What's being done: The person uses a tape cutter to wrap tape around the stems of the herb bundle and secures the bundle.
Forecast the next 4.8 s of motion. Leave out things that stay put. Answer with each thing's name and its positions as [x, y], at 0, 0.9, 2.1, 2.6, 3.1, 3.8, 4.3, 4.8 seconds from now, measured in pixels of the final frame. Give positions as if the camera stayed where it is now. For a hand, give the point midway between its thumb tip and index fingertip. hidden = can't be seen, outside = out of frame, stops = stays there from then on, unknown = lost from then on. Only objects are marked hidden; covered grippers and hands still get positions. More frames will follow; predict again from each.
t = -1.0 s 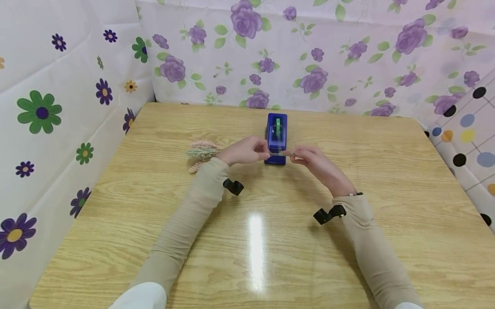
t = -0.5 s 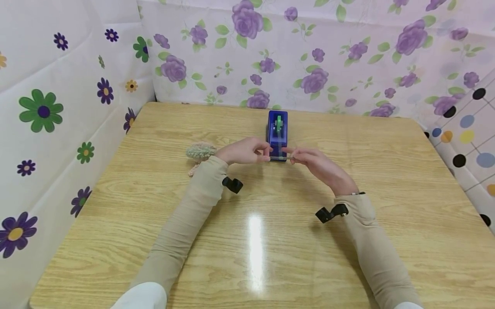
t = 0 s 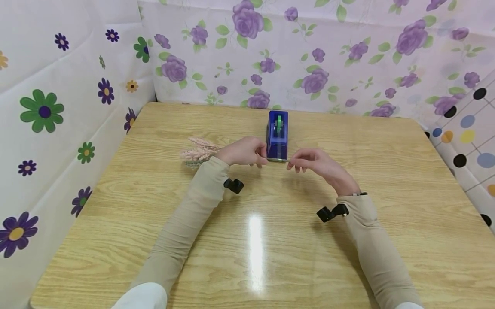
left hand: [262, 162] [265, 162] [265, 161] [267, 158] [267, 155] [268, 153] stops

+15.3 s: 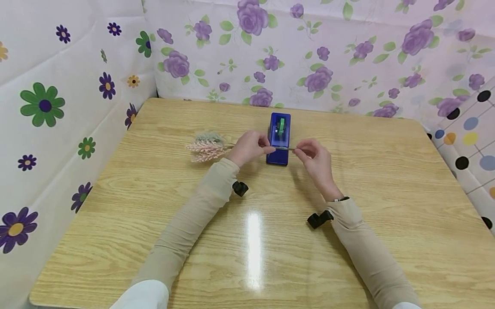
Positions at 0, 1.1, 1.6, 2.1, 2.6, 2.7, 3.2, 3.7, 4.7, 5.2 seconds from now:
pink and green herb bundle: [230, 147] [231, 149] [232, 145] [232, 148] [233, 146] [232, 145] [231, 145] [230, 143] [221, 141] [221, 143]
right hand: [292, 148] [287, 154] [286, 155] [287, 152] [287, 154] [286, 154] [284, 152] [285, 149] [280, 151] [281, 148]

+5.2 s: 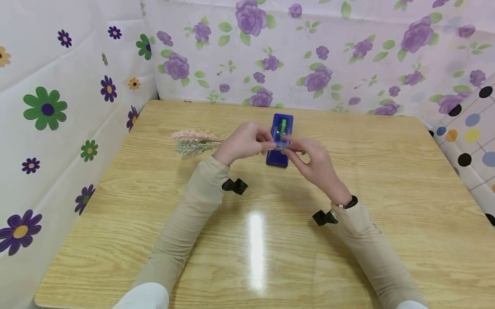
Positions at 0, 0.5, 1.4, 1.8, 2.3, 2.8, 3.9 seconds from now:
pink and green herb bundle: [221, 143] [225, 134] [227, 115] [244, 105] [240, 112] [240, 134] [245, 135]
left hand: [271, 148] [265, 144] [258, 134] [248, 125] [244, 135] [240, 149] [239, 152]
right hand: [281, 147] [281, 150] [265, 145] [250, 142] [237, 159] [230, 175] [236, 177]

